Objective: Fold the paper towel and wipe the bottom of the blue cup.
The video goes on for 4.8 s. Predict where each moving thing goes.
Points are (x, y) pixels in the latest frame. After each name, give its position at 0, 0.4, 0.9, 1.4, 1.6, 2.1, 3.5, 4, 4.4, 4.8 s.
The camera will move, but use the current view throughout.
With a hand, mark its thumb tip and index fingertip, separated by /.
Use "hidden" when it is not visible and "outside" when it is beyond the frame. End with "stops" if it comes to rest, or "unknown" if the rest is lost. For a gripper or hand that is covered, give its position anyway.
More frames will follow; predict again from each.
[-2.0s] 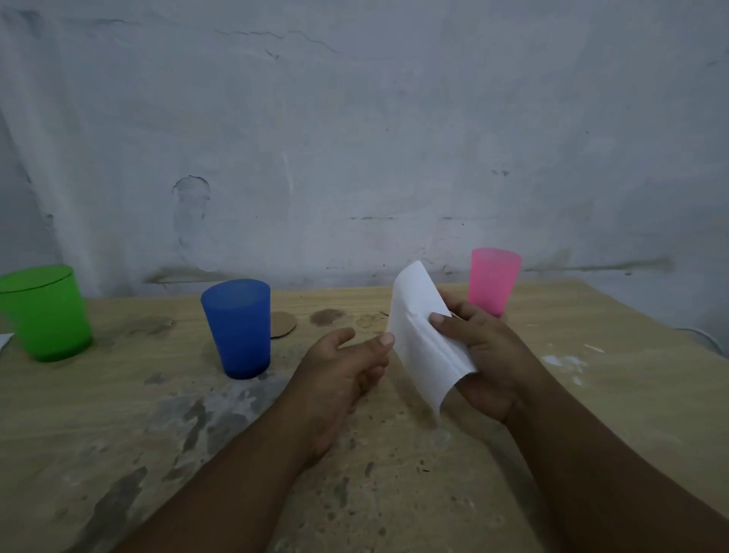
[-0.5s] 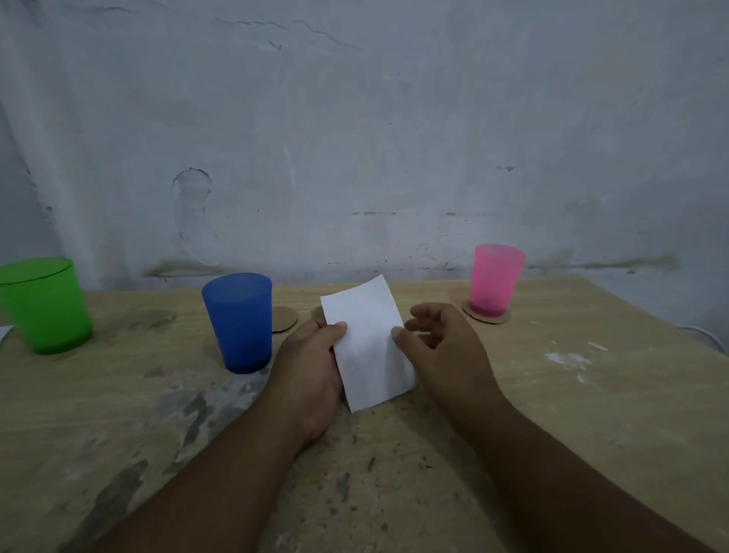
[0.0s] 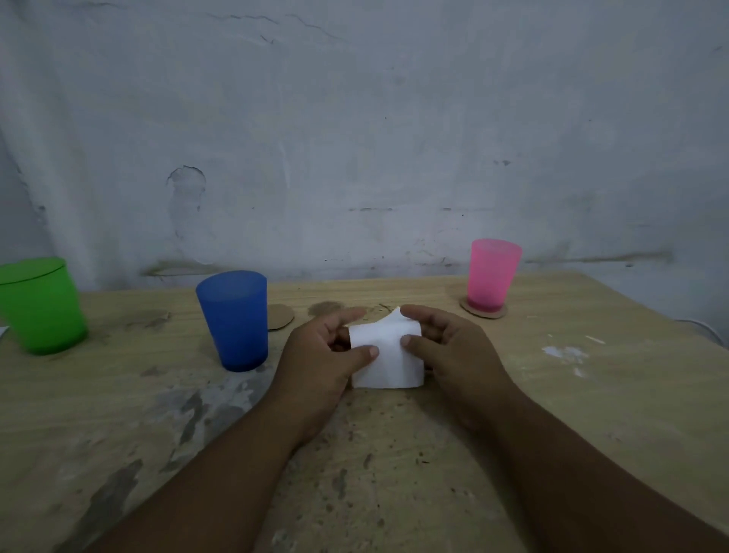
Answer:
white paper towel: (387, 353) (384, 339) (374, 298) (326, 317) (327, 320) (310, 319) (307, 348) (280, 358) (287, 360) (314, 321)
blue plastic cup: (236, 320) (236, 320) (236, 320) (237, 319) (236, 308) (258, 293) (267, 290) (248, 290) (245, 296) (200, 297)
left hand: (374, 348)/(360, 304) (364, 324)/(364, 319) (276, 296)/(231, 285) (260, 333)/(220, 295) (261, 322)/(225, 286) (282, 315)/(251, 273) (290, 310)/(259, 270) (271, 310)/(245, 270) (271, 317)/(244, 276) (226, 313)/(195, 275)
right hand: (405, 341)/(401, 310) (402, 326)/(402, 329) (373, 300)/(378, 287) (333, 312)/(332, 312) (335, 316)/(330, 323) (311, 326)/(297, 306) (295, 333)/(277, 313) (289, 356)/(266, 341) (302, 351)/(277, 343) (335, 322)/(324, 337)

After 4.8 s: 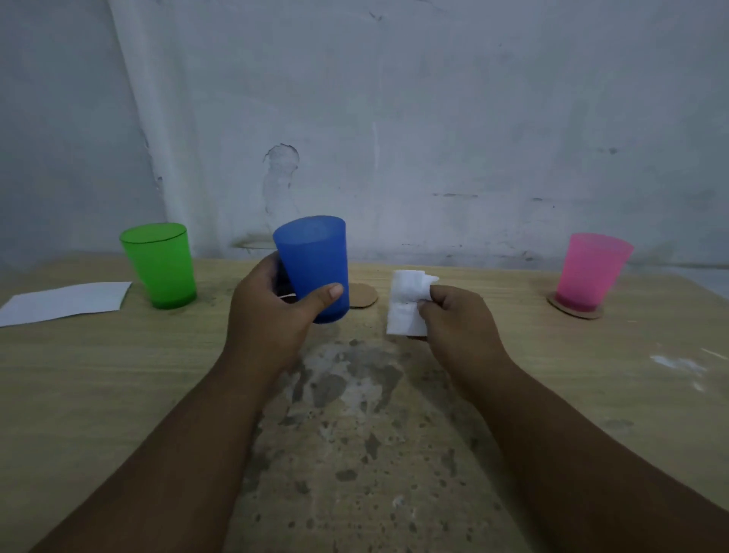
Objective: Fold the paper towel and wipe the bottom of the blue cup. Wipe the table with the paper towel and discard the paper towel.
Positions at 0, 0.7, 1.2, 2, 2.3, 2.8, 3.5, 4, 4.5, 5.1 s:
white paper towel: (409, 302) (325, 316) (381, 313) (490, 301) (486, 304) (467, 289) (461, 283) (441, 290) (454, 287) (447, 297)
blue plastic cup: (314, 268) (275, 273) (311, 284) (329, 294) stops
left hand: (335, 286)/(306, 248) (302, 281)/(263, 258) (332, 296)/(297, 265) (363, 268)/(316, 228) (487, 345)/(476, 301) (463, 339)/(448, 313) (461, 342)/(438, 319) (463, 344)/(435, 317) (466, 350)/(429, 306) (467, 347)/(430, 304)
right hand: (431, 305)/(418, 319) (326, 315)/(332, 327) (390, 309)/(392, 327) (493, 285)/(492, 296) (499, 298)/(488, 295) (487, 297)/(487, 308) (475, 283)/(465, 282) (462, 294)/(457, 298) (473, 289)/(458, 287) (467, 301)/(455, 304)

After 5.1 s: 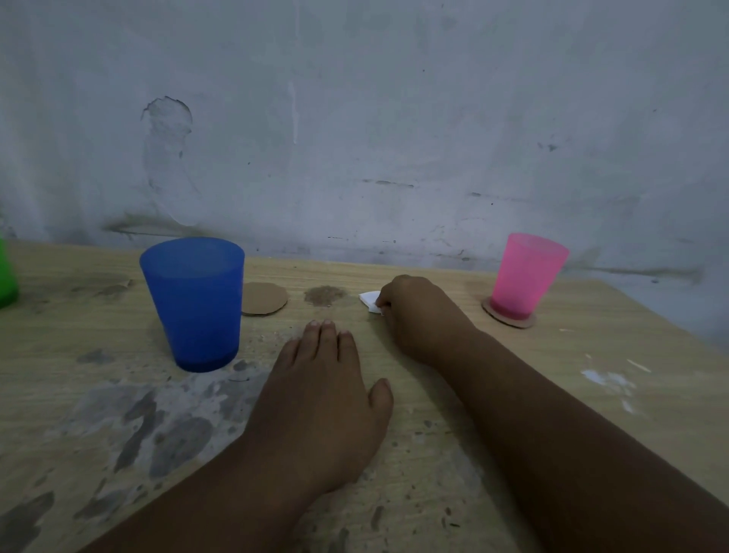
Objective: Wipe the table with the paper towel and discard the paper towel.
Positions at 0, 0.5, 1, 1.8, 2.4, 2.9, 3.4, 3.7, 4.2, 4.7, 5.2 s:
white paper towel: (371, 301) (384, 293) (396, 307) (367, 303) (362, 300) (383, 297) (391, 302) (388, 307) (403, 296) (386, 300) (360, 308)
left hand: (385, 369)/(347, 312) (383, 374)/(345, 316) (408, 392)/(350, 318) stops
right hand: (394, 307)/(381, 310) (410, 305)/(392, 311) (421, 316)/(406, 325) (382, 313)/(366, 313) (378, 307)/(377, 320) (400, 299)/(376, 276) (412, 301)/(386, 295) (397, 310)/(389, 312) (412, 299)/(406, 309) (391, 298)/(393, 318) (383, 307)/(366, 314)

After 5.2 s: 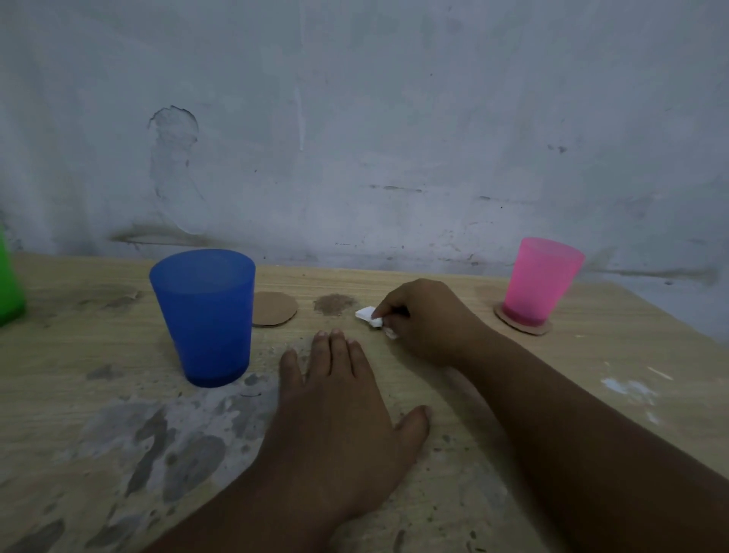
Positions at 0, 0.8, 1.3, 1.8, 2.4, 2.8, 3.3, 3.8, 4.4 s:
white paper towel: (370, 317) (397, 303) (402, 307) (408, 317) (359, 314) (362, 303) (358, 331) (375, 325) (388, 309)
right hand: (395, 316)/(377, 323) (408, 307)/(401, 315) (415, 309)/(407, 317) (419, 323)/(412, 332) (374, 317)/(366, 324) (378, 309)/(368, 311) (372, 328)/(364, 341) (392, 329)/(380, 332) (404, 318)/(395, 328)

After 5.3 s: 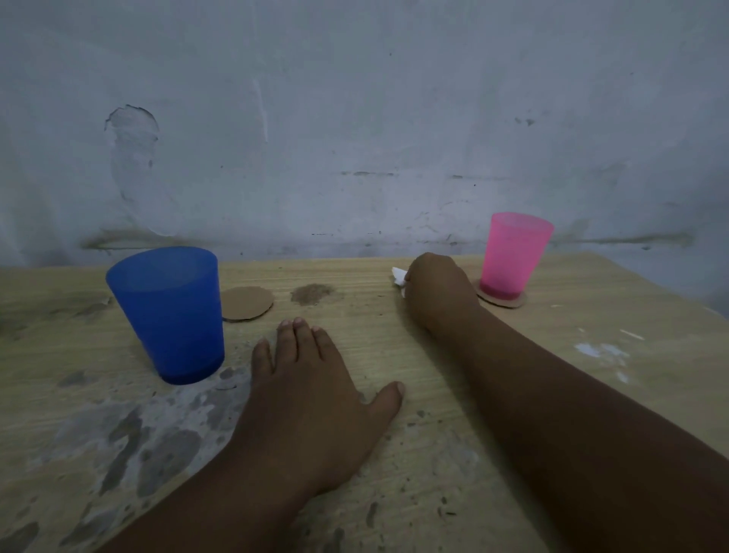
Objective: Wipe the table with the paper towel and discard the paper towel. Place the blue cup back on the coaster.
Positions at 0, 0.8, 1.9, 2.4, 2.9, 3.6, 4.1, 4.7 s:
white paper towel: (400, 278) (404, 293) outside hidden hidden hidden hidden hidden
blue plastic cup: (172, 314) (172, 314) (172, 314) (172, 314) (172, 314) (172, 314) (172, 314) (195, 308)
left hand: (399, 382)/(316, 316) (398, 382)/(315, 316) outside outside outside (525, 461)/(505, 419) (76, 390)/(89, 356) (152, 384)/(141, 334)
right hand: (414, 282)/(415, 292) (419, 296)/(409, 296) outside outside outside (563, 443)/(581, 466) (173, 364)/(238, 320) (144, 339)/(205, 286)

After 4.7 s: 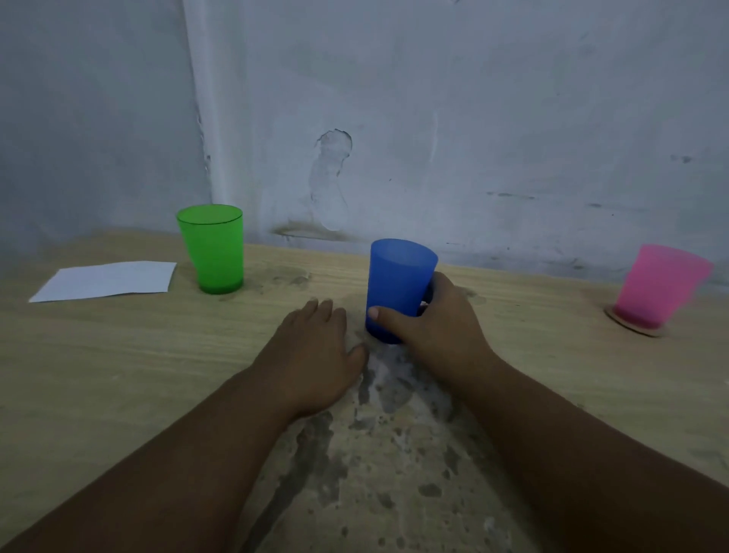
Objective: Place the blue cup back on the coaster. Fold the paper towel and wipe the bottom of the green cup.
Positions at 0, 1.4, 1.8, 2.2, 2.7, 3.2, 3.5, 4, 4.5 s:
blue plastic cup: (399, 290) (427, 261) stops
white paper towel: (106, 279) (106, 279) (106, 279) (106, 279) (95, 270) (148, 280) (199, 307) (231, 326) (220, 326)
left hand: (364, 341)/(343, 303) (263, 302)/(256, 311) (77, 328)/(68, 306) (69, 323)/(81, 326) (73, 318)/(64, 336) (117, 285)/(118, 266) (182, 303)/(179, 283) (183, 317)/(192, 304) (192, 317)/(179, 283)
right hand: (371, 306)/(406, 275) (290, 293)/(297, 276) (90, 348)/(108, 309) (84, 302)/(95, 277) (101, 296)/(110, 307) (156, 281)/(161, 272) (192, 305)/(195, 306) (237, 319)/(221, 302) (213, 296)/(210, 290)

